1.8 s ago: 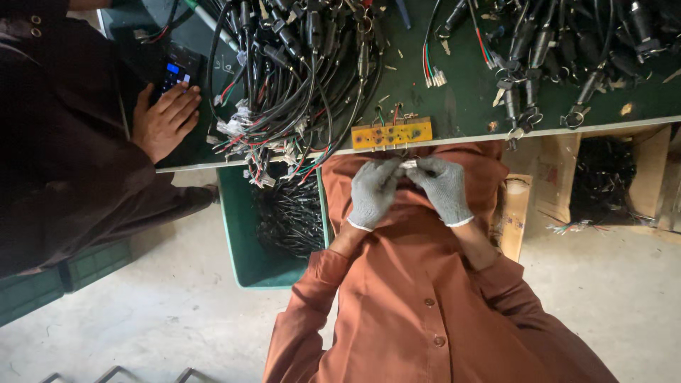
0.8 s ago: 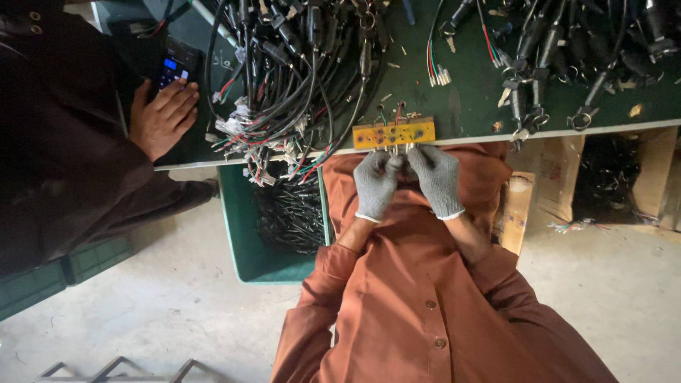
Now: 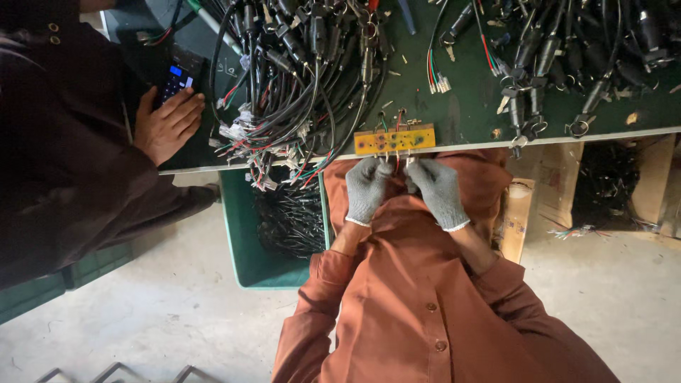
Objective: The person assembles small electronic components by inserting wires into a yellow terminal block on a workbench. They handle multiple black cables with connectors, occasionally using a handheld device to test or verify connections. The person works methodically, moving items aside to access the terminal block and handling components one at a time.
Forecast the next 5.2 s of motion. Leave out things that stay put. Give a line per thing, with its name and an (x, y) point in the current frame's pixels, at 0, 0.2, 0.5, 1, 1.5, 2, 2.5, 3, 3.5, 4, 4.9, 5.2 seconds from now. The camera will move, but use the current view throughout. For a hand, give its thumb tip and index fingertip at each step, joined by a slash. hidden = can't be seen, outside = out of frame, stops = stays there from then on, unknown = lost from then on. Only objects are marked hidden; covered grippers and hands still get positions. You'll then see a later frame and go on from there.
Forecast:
black key switch with cable: (401, 185) (404, 183) (403, 181) (405, 183) (400, 176) (406, 174) (414, 170) (450, 191) (431, 204) (433, 202) (408, 188) (413, 188)
left hand: (391, 162)/(388, 168) (390, 159)/(389, 167) (392, 160)/(387, 167) (392, 158)/(389, 167) (389, 154)/(385, 161) (383, 153)/(379, 161) (407, 151)/(395, 162) (404, 149)/(392, 159) (405, 169)/(398, 160) (438, 207)/(432, 206) (423, 189)/(430, 180) (424, 188)/(426, 184)
right hand: (411, 165)/(409, 169) (412, 158)/(410, 163) (413, 156)/(408, 162) (412, 164)/(411, 173) (399, 158)/(403, 167) (405, 159)/(407, 158) (402, 159)/(407, 150) (475, 193)/(460, 192) (449, 211)/(451, 211) (449, 213)/(450, 206) (448, 183)/(447, 172) (432, 188)/(438, 178)

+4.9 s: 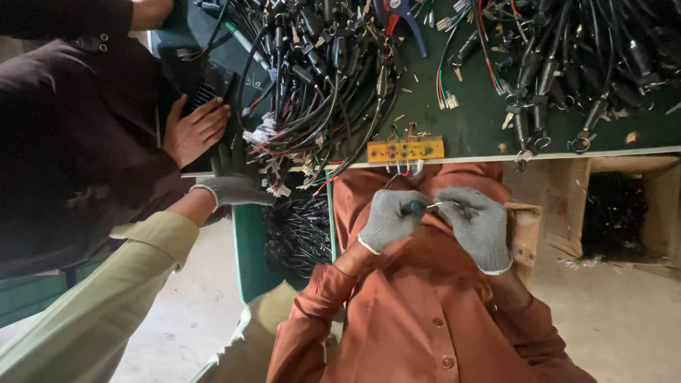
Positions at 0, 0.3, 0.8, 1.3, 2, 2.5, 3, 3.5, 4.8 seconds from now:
black key switch with cable: (406, 209) (411, 208) (415, 211) (426, 209) hidden hidden hidden hidden hidden
left hand: (421, 210)/(427, 201) (421, 210)/(424, 206) (426, 210)/(424, 206) (429, 209)/(418, 199) (363, 125)/(340, 96) (361, 126)/(343, 99) (357, 123)/(342, 97) (357, 125)/(342, 97) (264, 202)/(248, 195)
right hand: (444, 206)/(444, 195) (429, 209)/(435, 199) (425, 209)/(435, 214) (435, 191)/(425, 191) outside/(550, 370) (605, 382)/(566, 364) (523, 116)/(529, 109) (531, 70)/(555, 60) (459, 174)/(464, 157)

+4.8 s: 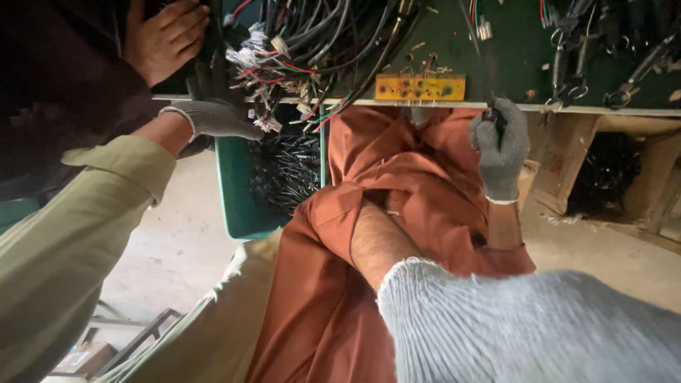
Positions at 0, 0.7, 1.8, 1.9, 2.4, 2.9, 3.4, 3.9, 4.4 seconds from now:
black key switch with cable: (491, 110) (491, 110) (489, 121) (490, 120) (506, 114) (453, 123) (441, 136) (437, 137) (434, 132)
left hand: (259, 139)/(240, 130) (264, 139)/(251, 98) (262, 141)/(243, 125) (262, 141)/(239, 130) (254, 135)/(244, 119) (458, 109)/(452, 70) (431, 127)/(434, 115) (431, 117)/(429, 115) (435, 108)/(429, 117)
right hand: (485, 123)/(496, 104) (485, 121)/(496, 102) (485, 129)/(492, 113) (486, 130)/(493, 111) (498, 127)/(509, 107) (459, 156)/(460, 145) (452, 126)/(452, 114) (450, 121)/(445, 126) (450, 108)/(446, 119)

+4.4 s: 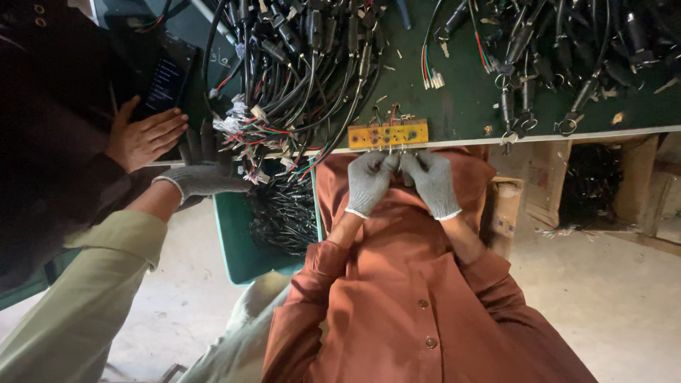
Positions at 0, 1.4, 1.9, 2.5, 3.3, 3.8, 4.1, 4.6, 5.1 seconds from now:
left hand: (395, 156)/(392, 164) (391, 166)/(382, 155) (387, 158)/(388, 156) (387, 156)/(390, 157) (378, 159)/(378, 160) (375, 158)/(375, 158) (376, 153)/(375, 157) (378, 153)/(376, 155) (393, 175)/(398, 157)
right hand: (407, 155)/(407, 164) (406, 158)/(395, 156) (407, 157)/(400, 160) (404, 157)/(399, 163) (402, 156)/(397, 165) (398, 157)/(396, 164) (400, 155)/(397, 165) (393, 167)/(401, 160) (415, 161)/(400, 156)

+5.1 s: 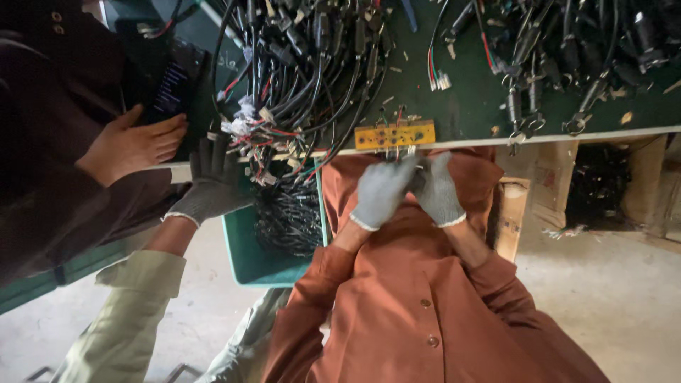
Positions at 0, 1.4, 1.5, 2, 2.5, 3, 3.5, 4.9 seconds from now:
black key switch with cable: (415, 179) (394, 180) (399, 177) (454, 175) (410, 207) (399, 201) (408, 209) (399, 204)
left hand: (404, 178)/(410, 160) (384, 153)/(382, 158) (392, 159)/(385, 161) (390, 159)/(383, 163) (416, 224)/(414, 202) (400, 200)/(410, 194) (413, 208)/(407, 203) (406, 202)/(410, 198)
right hand: (427, 164)/(411, 159) (389, 166)/(393, 167) (390, 166)/(390, 164) (474, 179)/(472, 172) (417, 225)/(421, 226) (434, 200)/(427, 192) (428, 223)/(430, 218) (429, 202)/(427, 196)

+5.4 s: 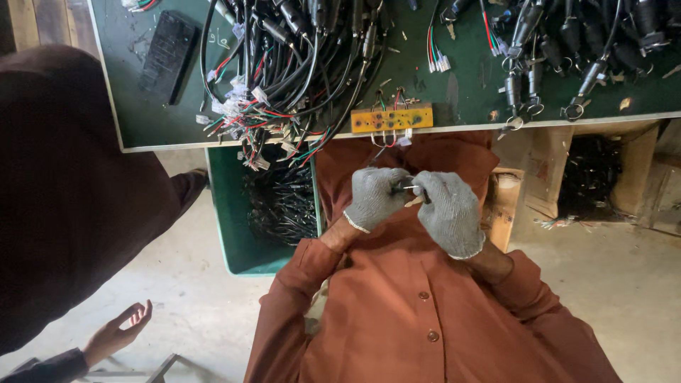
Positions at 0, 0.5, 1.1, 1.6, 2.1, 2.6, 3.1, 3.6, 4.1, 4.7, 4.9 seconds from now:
black key switch with cable: (396, 186) (402, 184) (423, 189) (457, 215) hidden hidden hidden hidden hidden hidden hidden
black key switch with cable: hidden hidden hidden hidden hidden (565, 20) (416, 163) (410, 165) (405, 158) stops
left hand: (420, 192)/(412, 180) (412, 184)/(414, 178) (410, 185)/(405, 143) (400, 155)/(417, 139) (383, 170)/(385, 164) (398, 177)/(398, 165) (406, 153)/(406, 146) (399, 164)/(403, 143) (394, 149)/(395, 147) (400, 134)/(396, 142) (398, 137)/(395, 144)
right hand: (425, 190)/(419, 181) (430, 178)/(431, 172) (435, 177)/(441, 204) (464, 211)/(456, 209) (500, 203)/(501, 203) (532, 31)/(538, 6) (411, 167)/(404, 160) (424, 145)/(418, 145) (423, 145)/(418, 142) (411, 136)/(410, 139) (409, 136)/(410, 138)

